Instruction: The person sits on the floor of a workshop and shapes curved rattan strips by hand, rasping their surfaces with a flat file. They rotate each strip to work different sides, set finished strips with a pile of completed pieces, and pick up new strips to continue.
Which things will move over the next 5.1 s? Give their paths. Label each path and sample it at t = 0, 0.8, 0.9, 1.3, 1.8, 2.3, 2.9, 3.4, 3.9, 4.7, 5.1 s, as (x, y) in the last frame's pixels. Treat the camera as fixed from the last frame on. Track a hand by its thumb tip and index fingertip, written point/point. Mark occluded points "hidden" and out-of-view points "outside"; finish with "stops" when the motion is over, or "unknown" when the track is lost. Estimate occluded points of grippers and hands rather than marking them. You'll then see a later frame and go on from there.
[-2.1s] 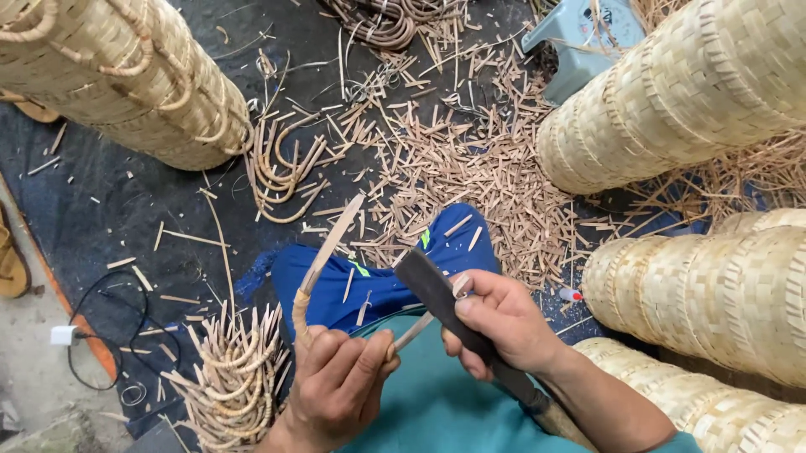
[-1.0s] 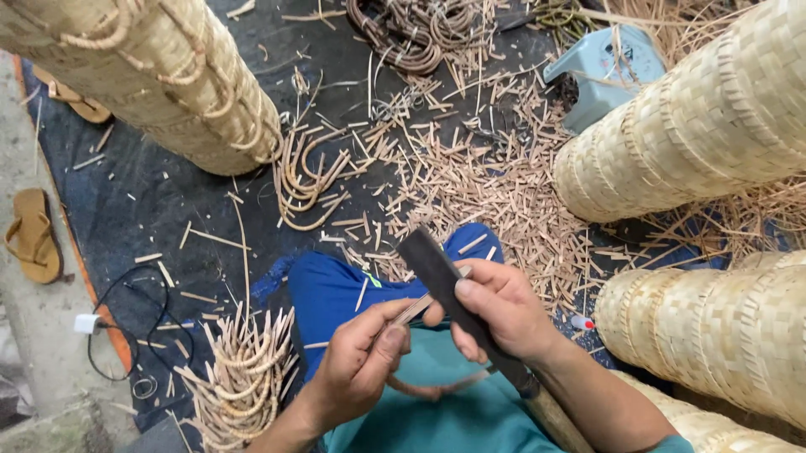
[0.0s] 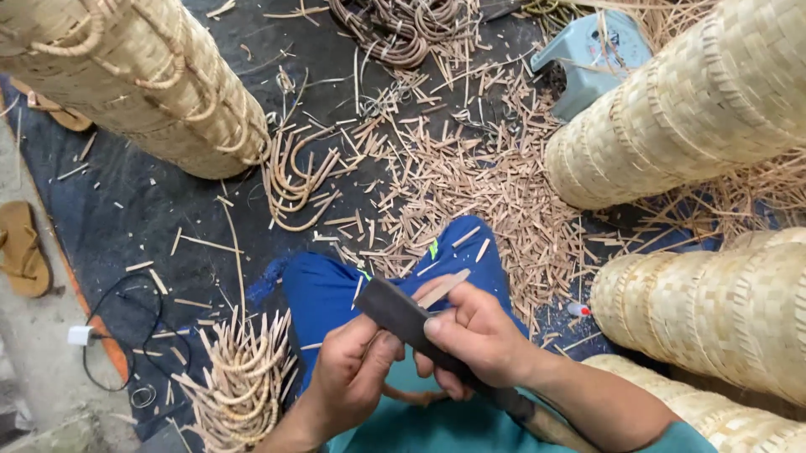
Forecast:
flat dark blade tool with wooden handle: (472, 374) (496, 353) (546, 324) (471, 368) (581, 286) (509, 290) (462, 283) (477, 323) (493, 355) (560, 326) (466, 371)
U-shaped rattan strip: (388, 390) (378, 384) (367, 390) (382, 391) (290, 377) hidden hidden hidden hidden hidden hidden
U-shaped rattan strip: (292, 228) (292, 228) (292, 228) (292, 228) (292, 228) (292, 228) (287, 255) (352, 303) (377, 372) (362, 393) (392, 385)
left hand: (395, 336)/(408, 328) (392, 349)/(402, 322) (378, 347)/(390, 323) (384, 339)/(396, 332) (266, 337)/(271, 320) (275, 296)/(273, 293) (339, 247)/(341, 245) (345, 277)/(317, 247) (387, 306)/(403, 297) (372, 344)/(391, 332) (395, 324)/(411, 322)
right hand: (431, 323)/(414, 306) (460, 293)/(445, 287) (519, 248)/(497, 238) (427, 317)/(413, 303) (577, 220)/(559, 209) (500, 254)/(493, 251) (452, 256)/(442, 248) (456, 275)/(447, 303) (456, 303)/(441, 271) (467, 285)/(459, 271) (425, 328)/(413, 299)

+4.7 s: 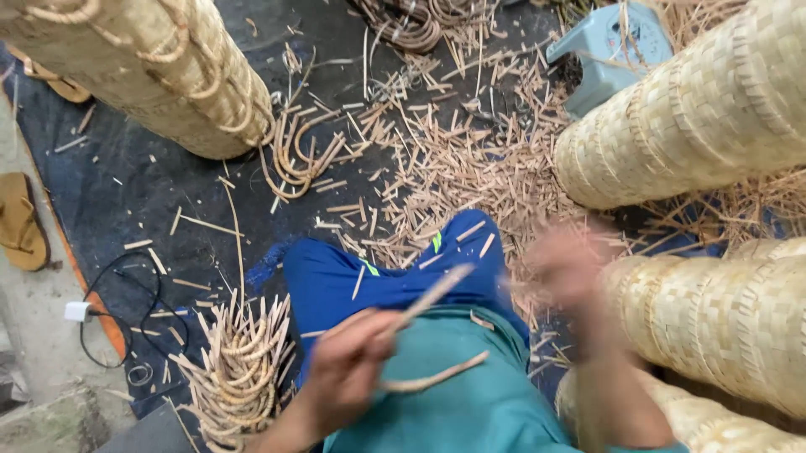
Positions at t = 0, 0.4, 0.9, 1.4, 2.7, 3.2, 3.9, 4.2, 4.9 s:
flat dark blade tool with wooden handle: (582, 327) (482, 368) (655, 300) (487, 365) (587, 334) (522, 345) (499, 371) (507, 361) (488, 382)
U-shaped rattan strip: (382, 384) (409, 377) (375, 406) (415, 386) (378, 373) (385, 304) (370, 303) (355, 329) (355, 328)
left hand: (388, 334)/(407, 323) (410, 315)/(426, 314) (358, 337)/(377, 327) (417, 325)/(434, 315) (352, 307)/(369, 292) (388, 287)/(357, 249) (424, 322)/(442, 305) (418, 343)/(420, 322) (415, 341)/(419, 329)
right hand: (486, 279)/(477, 265) (442, 321)/(430, 290) (599, 243)/(591, 246) (452, 315)/(433, 298) (584, 268)/(560, 260) (502, 279)/(482, 283) (463, 313)/(443, 296) (478, 308)/(463, 301) (459, 329)/(436, 320)

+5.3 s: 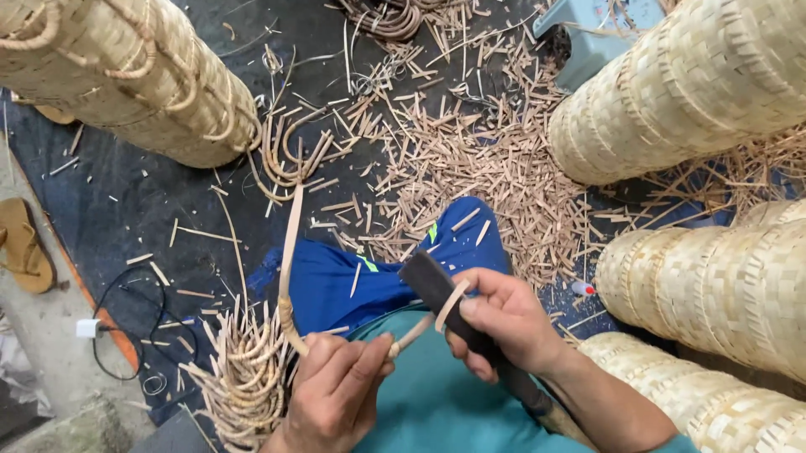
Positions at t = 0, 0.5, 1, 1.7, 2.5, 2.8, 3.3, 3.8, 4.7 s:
flat dark blade tool with wooden handle: (494, 355) (538, 327) (520, 334) (476, 368) (480, 371) (478, 368) (476, 365) (478, 364) (474, 271)
U-shaped rattan strip: (312, 356) (263, 355) (278, 359) (291, 357) (291, 361) (282, 372) (287, 367) (289, 372) hidden
left hand: (388, 359)/(386, 333) (339, 346)/(338, 326) (366, 359)/(354, 336) (375, 357)/(370, 335) (380, 361)/(369, 338) (372, 377)/(362, 351) (369, 364)/(364, 343) (376, 372)/(367, 348) (265, 279)/(243, 273)
right hand: (465, 306)/(450, 304) (514, 268)/(490, 248) (476, 286)/(467, 275) (443, 315)/(433, 301) (447, 318)/(436, 305) (447, 316)/(425, 321) (447, 313)/(432, 303) (450, 311)/(433, 320) (467, 243)/(454, 242)

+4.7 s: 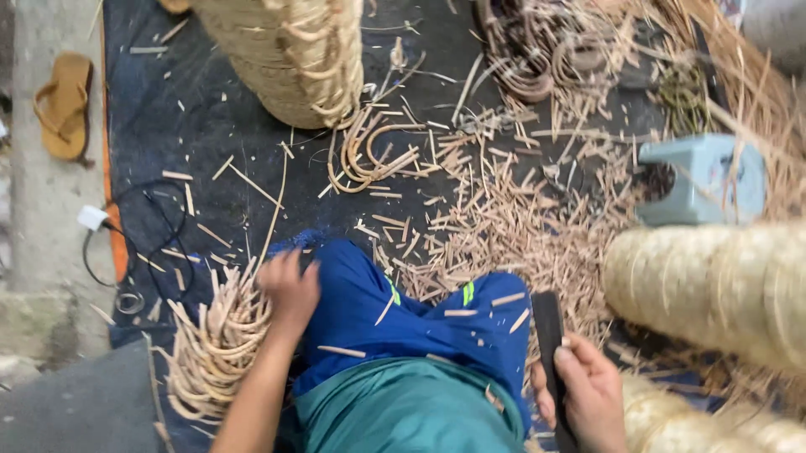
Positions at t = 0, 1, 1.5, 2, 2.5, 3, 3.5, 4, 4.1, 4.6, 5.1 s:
flat dark blade tool with wooden handle: (557, 384) (525, 356) outside outside outside outside outside outside outside outside outside
U-shaped rattan strip: (345, 189) (397, 304) (451, 444) outside outside outside outside outside outside outside outside
left hand: (315, 266)/(297, 251) (406, 265)/(421, 250) (473, 379)/(492, 373) (469, 410)/(470, 423) (424, 410)/(443, 398) (465, 412)/(478, 417) (454, 412)/(473, 402) (470, 437)/(488, 429) (466, 441)/(489, 425) (466, 438)/(473, 433) (415, 441)/(431, 425)
right hand: (561, 352)/(544, 343) (523, 298)/(507, 288) (528, 392)/(509, 368) (530, 414)/(512, 383) (758, 411)/(723, 391) (539, 421)/(512, 401) (634, 406)/(616, 371) (534, 436)/(509, 409) (536, 437)/(514, 412) (537, 444)/(521, 415) (700, 420)/(675, 394)

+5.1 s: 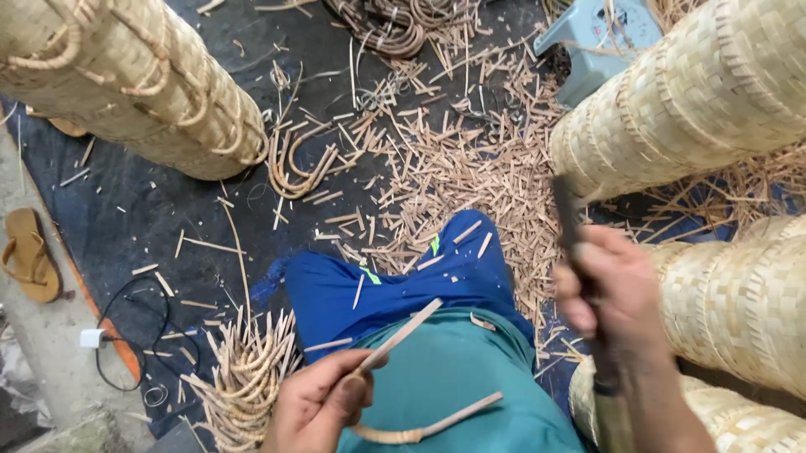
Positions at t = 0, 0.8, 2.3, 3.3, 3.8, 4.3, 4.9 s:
flat dark blade tool with wooden handle: (594, 327) (499, 359) (496, 372) (512, 350) (489, 374) (492, 369) (514, 367)
U-shaped rattan strip: (368, 433) (383, 418) (395, 425) (374, 316) (346, 314) (332, 347) (327, 379)
left hand: (358, 380)/(376, 362) (372, 366)/(390, 348) (384, 374)/(404, 353) (350, 298)/(321, 264) (417, 332)/(421, 326) (411, 355)/(411, 332) (407, 383)/(405, 359)
right hand: (579, 247)/(558, 237) (478, 304)/(458, 289) (470, 319)/(448, 308) (494, 288)/(467, 290) (458, 317)/(435, 299) (464, 318)/(446, 309) (478, 313)/(467, 321)

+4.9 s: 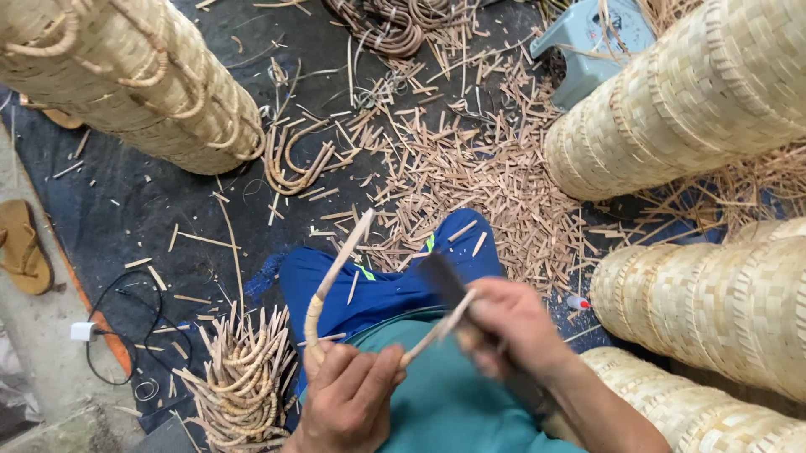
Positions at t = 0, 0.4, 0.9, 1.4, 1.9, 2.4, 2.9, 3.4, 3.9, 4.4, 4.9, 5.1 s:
flat dark blade tool with wooden handle: (506, 359) (480, 379) (533, 339) (474, 366) (478, 374) (540, 334) (498, 354) (478, 367) (581, 338) (484, 369) stops
U-shaped rattan strip: (321, 365) (330, 334) (287, 360) (300, 348) (295, 356) (263, 368) (274, 365) (288, 367) (241, 393) (280, 371) (289, 364) (283, 367)
left hand: (400, 371)/(398, 347) (399, 337)/(403, 331) (376, 360)/(369, 340) (386, 352)/(381, 328) (384, 353)/(377, 335) (347, 359)/(345, 339) (360, 358)/(353, 337) (376, 367)/(371, 343) (329, 382)/(325, 367) (373, 371)/(365, 349) (376, 358)/(369, 342) (373, 365)/(366, 344)
right hand: (472, 304)/(462, 313) (444, 327)/(425, 303) (490, 289)/(481, 280) (451, 318)/(436, 315) (453, 314)/(442, 292) (522, 263)/(505, 257) (468, 296)/(448, 295) (451, 318)/(433, 319) (562, 256)/(538, 250) (458, 313)/(432, 310) (451, 316)/(435, 302) (457, 310)/(431, 309)

